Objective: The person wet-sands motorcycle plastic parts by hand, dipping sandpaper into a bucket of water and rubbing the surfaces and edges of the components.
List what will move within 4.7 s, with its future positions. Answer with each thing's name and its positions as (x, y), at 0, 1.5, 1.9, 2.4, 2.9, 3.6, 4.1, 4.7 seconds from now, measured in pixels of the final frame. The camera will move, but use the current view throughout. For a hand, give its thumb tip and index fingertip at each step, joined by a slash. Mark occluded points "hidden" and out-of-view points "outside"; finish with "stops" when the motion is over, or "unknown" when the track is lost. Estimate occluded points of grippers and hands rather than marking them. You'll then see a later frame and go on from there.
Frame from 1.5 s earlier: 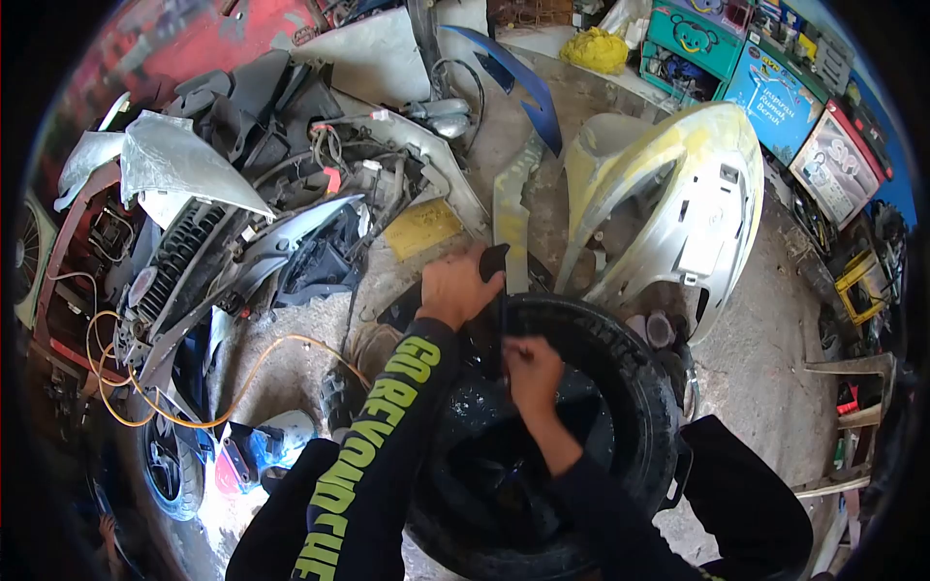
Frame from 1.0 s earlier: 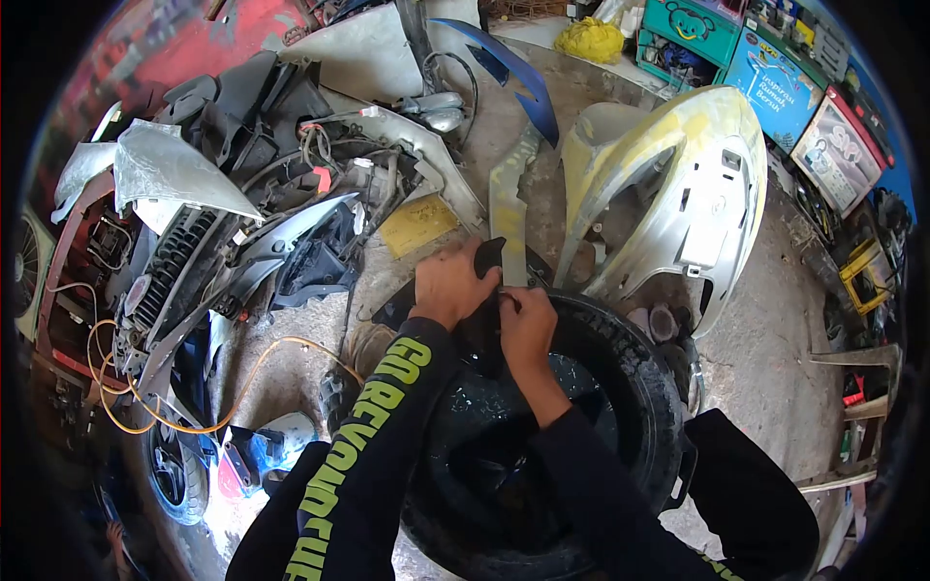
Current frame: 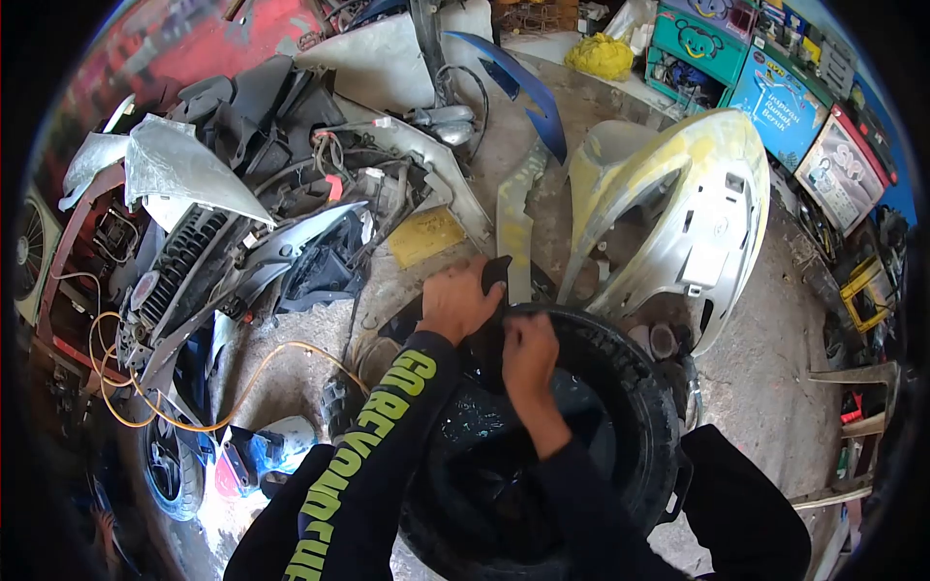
reddish-brown sandpaper piece: (510, 325) (507, 302) (507, 343) (507, 321) (506, 301) (507, 341) (506, 303) (507, 327)
right hand: (509, 324)/(508, 319) (511, 301)/(509, 296) (510, 336)/(508, 332) (508, 314)/(508, 311) (509, 305)/(509, 302) (507, 334)/(505, 331) (510, 308)/(509, 309) (509, 323)/(507, 320)

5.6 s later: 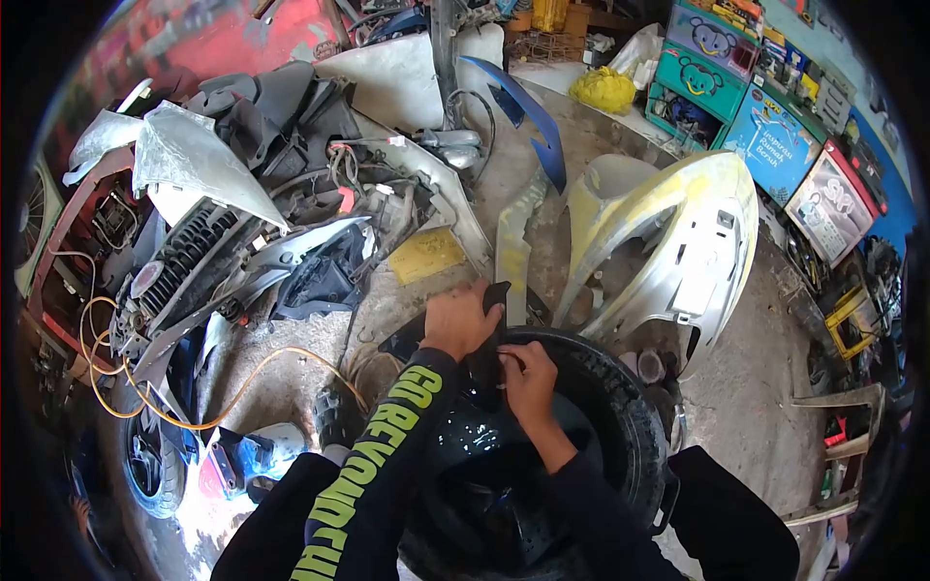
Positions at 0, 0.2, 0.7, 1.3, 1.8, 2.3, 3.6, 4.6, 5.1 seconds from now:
reddish-brown sandpaper piece: (504, 363) (506, 351) (505, 338) (507, 349) (529, 344) (508, 368) stops
right hand: (506, 352)/(503, 346) (510, 343)/(506, 334) (510, 331)/(505, 326) (510, 345)/(506, 339) (528, 344)/(537, 323) (497, 372)/(506, 349) (510, 368)/(515, 364) (508, 357)/(509, 358) (508, 361)/(512, 366)

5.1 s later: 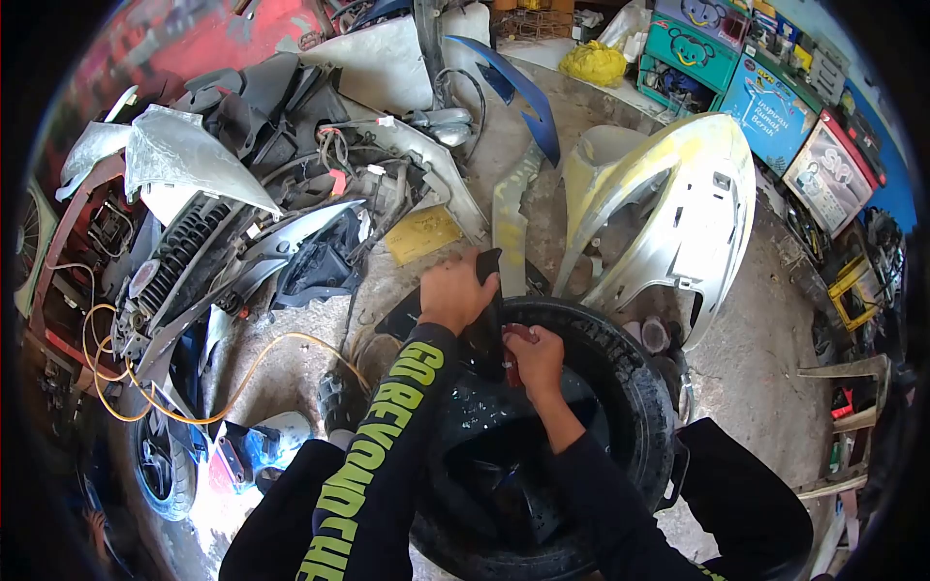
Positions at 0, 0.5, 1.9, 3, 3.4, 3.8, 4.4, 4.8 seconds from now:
right hand: (509, 333)/(513, 338) (507, 327)/(515, 334) (506, 328)/(513, 342) (533, 344)/(534, 333) (515, 343)/(513, 340) (512, 342)/(508, 338) (507, 334)/(508, 328) (508, 343)/(510, 350)

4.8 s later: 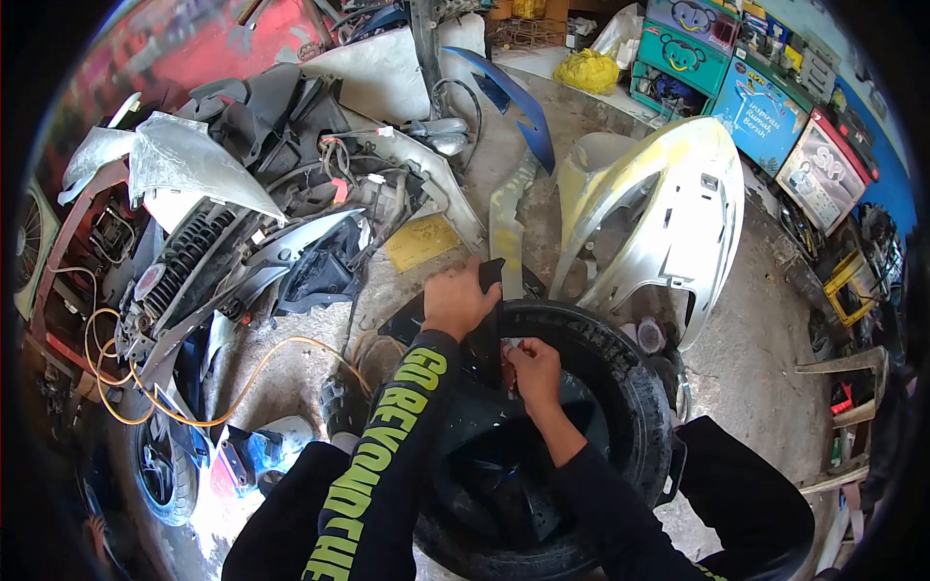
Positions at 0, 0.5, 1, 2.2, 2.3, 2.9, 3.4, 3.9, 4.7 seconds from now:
reddish-brown sandpaper piece: (509, 357) (510, 348) (511, 356) (509, 339) (508, 322) (508, 336) (508, 321) (507, 340) (508, 352)
right hand: (506, 344)/(508, 351) (508, 339)/(515, 347) (506, 341)/(509, 348) (504, 327)/(512, 334) (505, 321)/(512, 328) (504, 331)/(512, 337) (502, 318)/(508, 323) (505, 333)/(511, 337) (505, 346)/(510, 349)

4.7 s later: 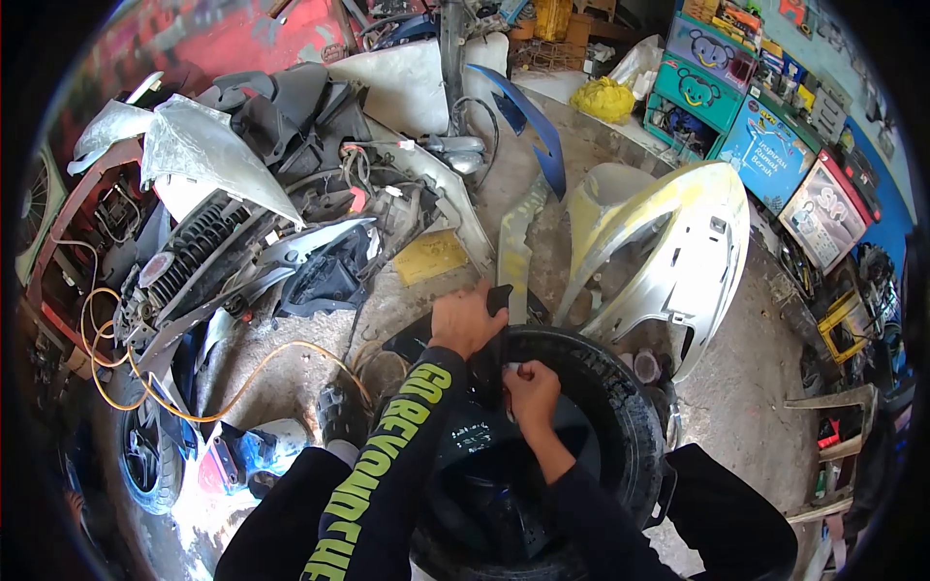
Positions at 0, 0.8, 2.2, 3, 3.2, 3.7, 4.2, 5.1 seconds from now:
reddish-brown sandpaper piece: (511, 375) (524, 387) (504, 348) (501, 339) (502, 326) (504, 328) (503, 344) (503, 329)
left hand: (503, 307)/(485, 283) (504, 309)/(485, 285) (485, 291)/(468, 290) stops
right hand: (510, 368)/(514, 372) (516, 376)/(518, 381) (501, 342)/(508, 348) (501, 329)/(508, 335) (499, 319)/(507, 323) (498, 324)/(505, 332) (499, 339)/(506, 344) (500, 322)/(505, 329)

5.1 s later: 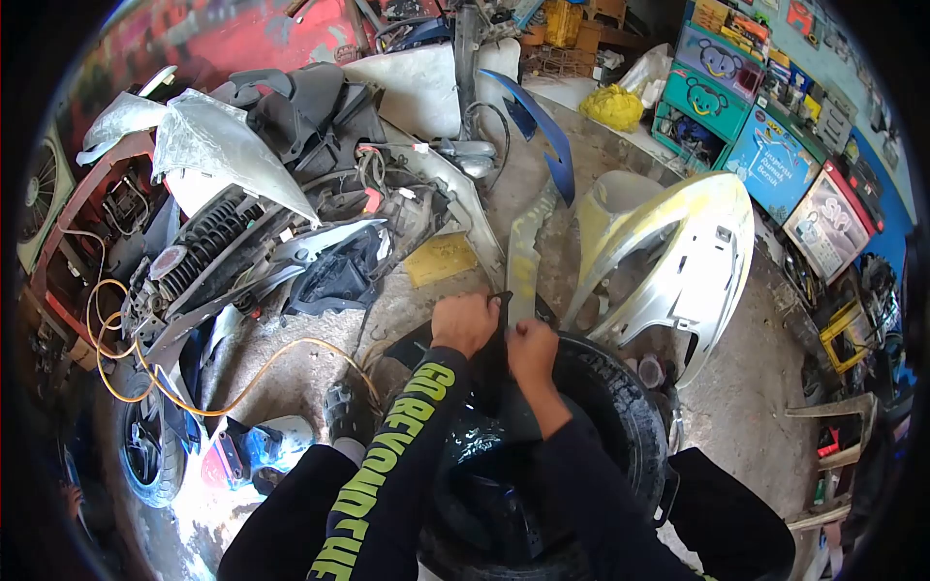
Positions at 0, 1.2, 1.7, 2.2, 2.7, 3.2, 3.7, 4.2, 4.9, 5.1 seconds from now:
reddish-brown sandpaper piece: (513, 331) (512, 372) (507, 342) (506, 345) (506, 356) (501, 366) (502, 362) (502, 357) (506, 363) (508, 375)
right hand: (510, 325)/(515, 331) (511, 362)/(510, 367) (510, 339)/(511, 337) (510, 341)/(510, 340) (509, 347)/(509, 349) (508, 363)/(506, 360) (509, 358)/(506, 355) (510, 348)/(506, 346) (512, 357)/(509, 355) (513, 369)/(511, 369)

